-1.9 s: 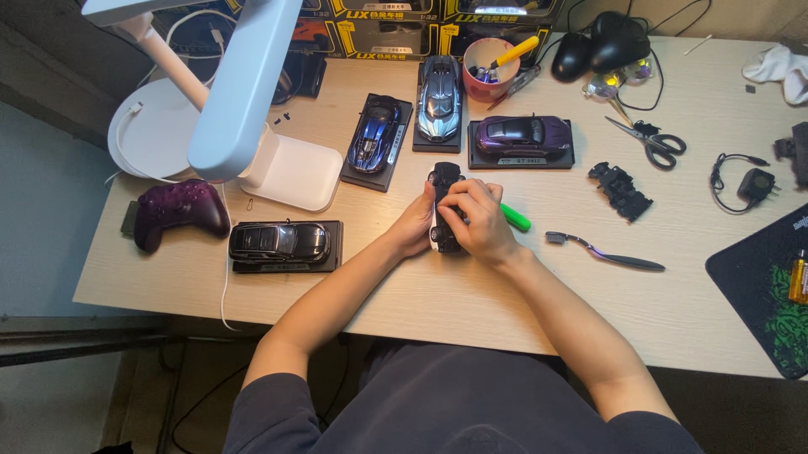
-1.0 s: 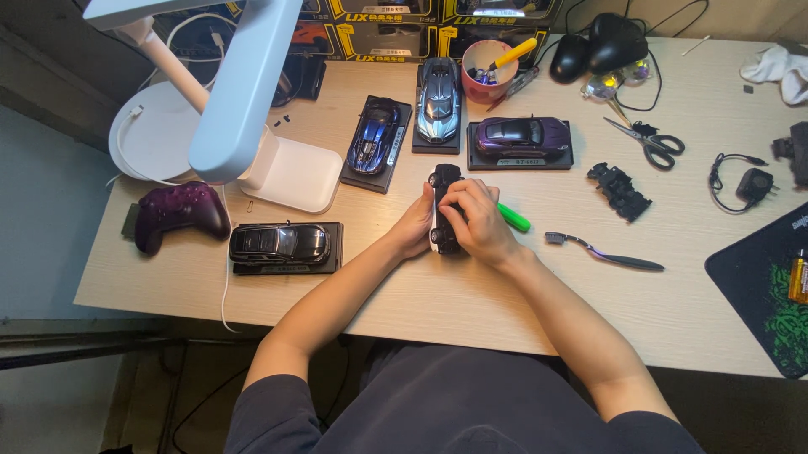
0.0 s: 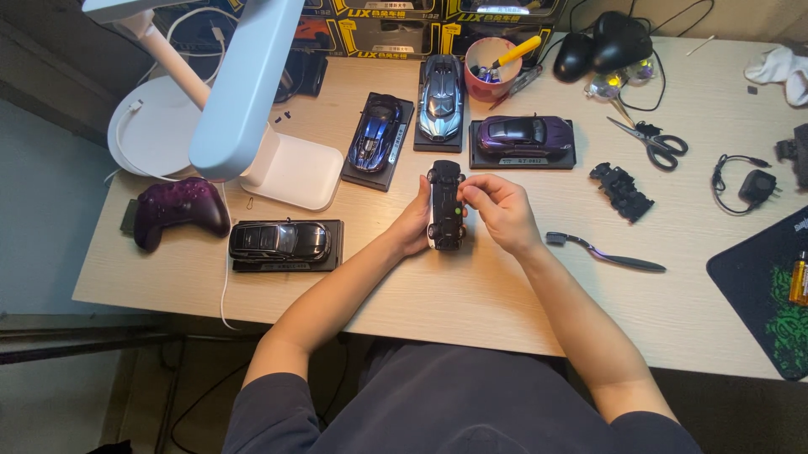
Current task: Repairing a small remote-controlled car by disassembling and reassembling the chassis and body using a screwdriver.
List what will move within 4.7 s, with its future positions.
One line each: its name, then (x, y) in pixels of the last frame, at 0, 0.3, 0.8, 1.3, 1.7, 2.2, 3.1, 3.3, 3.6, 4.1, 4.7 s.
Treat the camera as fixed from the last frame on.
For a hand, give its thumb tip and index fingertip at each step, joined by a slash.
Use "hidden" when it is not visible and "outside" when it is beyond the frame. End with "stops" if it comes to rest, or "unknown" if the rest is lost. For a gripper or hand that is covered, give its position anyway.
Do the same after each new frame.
green-handled screwdriver: (523, 219) (523, 219) (523, 219) (523, 219) (523, 219) (523, 219) (523, 219) (523, 219) (508, 209) (494, 200) (508, 160)
left hand: (421, 177)/(467, 196) (420, 178)/(467, 193) (425, 175)/(476, 189) (427, 174)/(477, 186) (425, 182)/(471, 192) (422, 177)/(468, 189) (424, 183)/(469, 193) (426, 180)/(472, 192) (421, 177)/(470, 189) (413, 168)/(465, 177) (410, 167)/(458, 175)
right hand: (466, 188)/(458, 186) (451, 198)/(449, 194) (442, 204)/(443, 200) (441, 207)/(445, 203) (439, 206)/(444, 207) (441, 205)/(444, 206) (458, 207)/(444, 213) (456, 205)/(444, 212) (458, 195)/(457, 194) (517, 213)/(525, 213) (512, 155)/(517, 137)

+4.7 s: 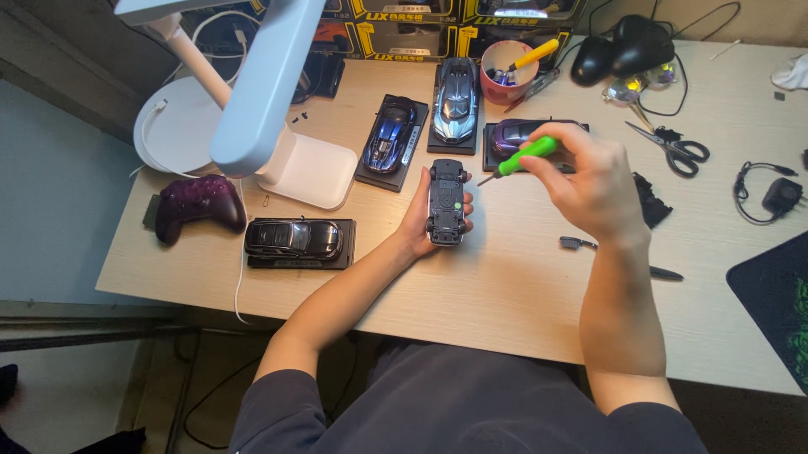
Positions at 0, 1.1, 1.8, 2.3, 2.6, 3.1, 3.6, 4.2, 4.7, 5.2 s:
green-handled screwdriver: (519, 159) (502, 178) (503, 182) (508, 185) (506, 185) (508, 183) stops
right hand: (525, 156)/(531, 139) (497, 167)/(511, 164) (503, 157)/(533, 168) (512, 159)/(543, 169) (505, 164)/(545, 171) (517, 163)/(544, 168) (522, 167)/(542, 165) (521, 167)/(544, 170) (512, 181)/(526, 167) (507, 188)/(522, 162)

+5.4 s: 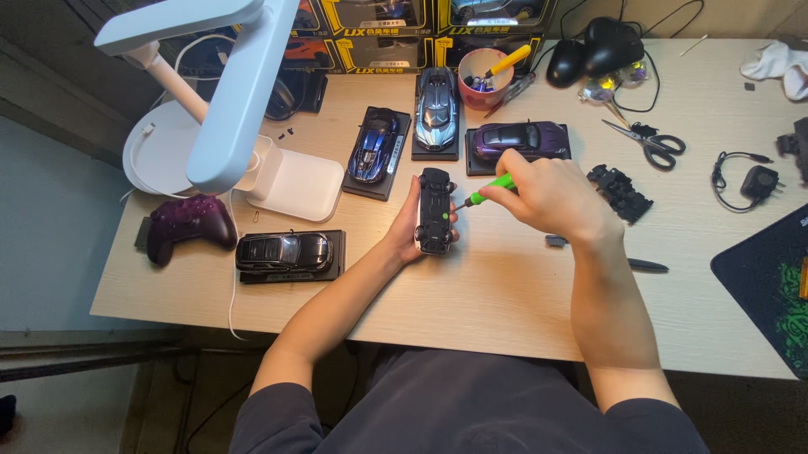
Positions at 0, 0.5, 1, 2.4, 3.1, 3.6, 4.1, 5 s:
right hand: (487, 190)/(508, 177) (488, 190)/(513, 176) (495, 196)/(503, 175) (486, 193)/(512, 181) (486, 196)/(504, 180) (483, 208)/(493, 176) (478, 202)/(505, 190) (490, 173)/(497, 164)

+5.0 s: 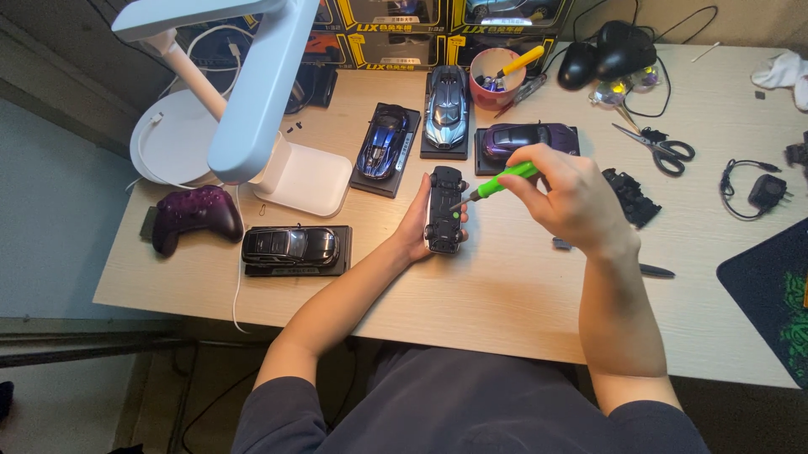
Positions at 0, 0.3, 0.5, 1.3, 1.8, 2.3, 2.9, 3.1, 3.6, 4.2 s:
green-handled screwdriver: (496, 183) (480, 188) (477, 183) (476, 183) (481, 190) (482, 197) (480, 189) (482, 196) stops
left hand: (425, 174)/(468, 186) (426, 175)/(468, 188) (426, 175)/(466, 193) (427, 174)/(466, 198) stops
right hand: (503, 173)/(510, 164) (478, 184)/(487, 175) (473, 181)/(483, 173) (470, 183)/(487, 175) (470, 186)/(502, 181) (473, 192)/(511, 189) (475, 191)/(502, 175) (474, 188)/(510, 186) (483, 190)/(507, 182) (478, 199)/(495, 183)

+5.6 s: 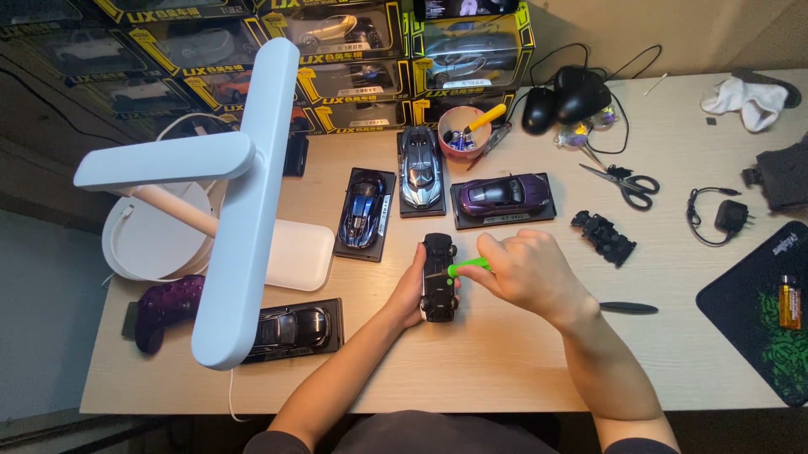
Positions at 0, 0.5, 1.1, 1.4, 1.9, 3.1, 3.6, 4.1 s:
green-handled screwdriver: (468, 266) (463, 268) (461, 263) (467, 269) (457, 275) (457, 274) (461, 278) (474, 246)
right hand: (459, 266)/(493, 259) (450, 275)/(479, 264) (454, 266)/(476, 254) (460, 267)/(492, 259) (448, 285)/(463, 258) (456, 276)/(471, 267) (452, 278)/(489, 274) (484, 243)/(501, 239)

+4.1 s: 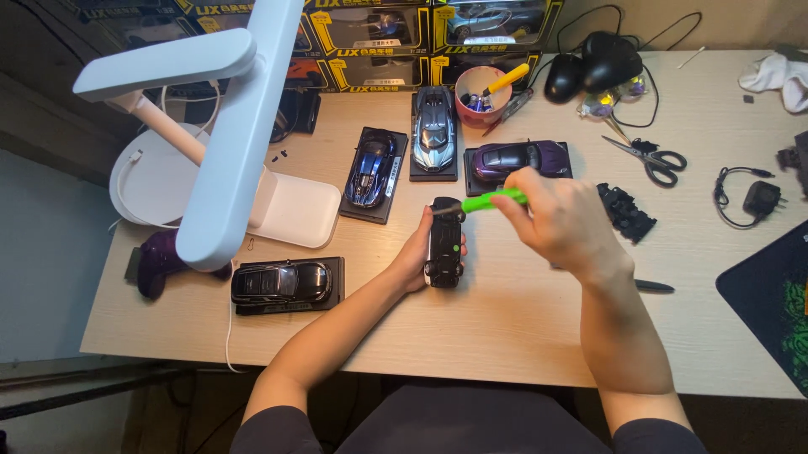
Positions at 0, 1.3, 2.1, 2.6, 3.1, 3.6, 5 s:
white toy car with black chassis: (444, 242) (446, 245) (443, 246) (444, 244) (445, 246) (445, 245) (421, 229)
green-handled screwdriver: (485, 201) (485, 196) (483, 197) (482, 196) (482, 196) (484, 196) (458, 255)
left hand: (427, 205)/(465, 231) (433, 209)/(462, 229) (460, 241)/(458, 229) (458, 246)/(458, 229) (460, 247)/(458, 232) (464, 242)/(457, 232) (399, 201)/(437, 217)
right hand: (495, 196)/(514, 194) (487, 195)/(503, 189) (486, 202)/(499, 191) (487, 205)/(490, 189) (484, 198)/(501, 187) (482, 190)/(512, 193) (450, 266)/(473, 254)

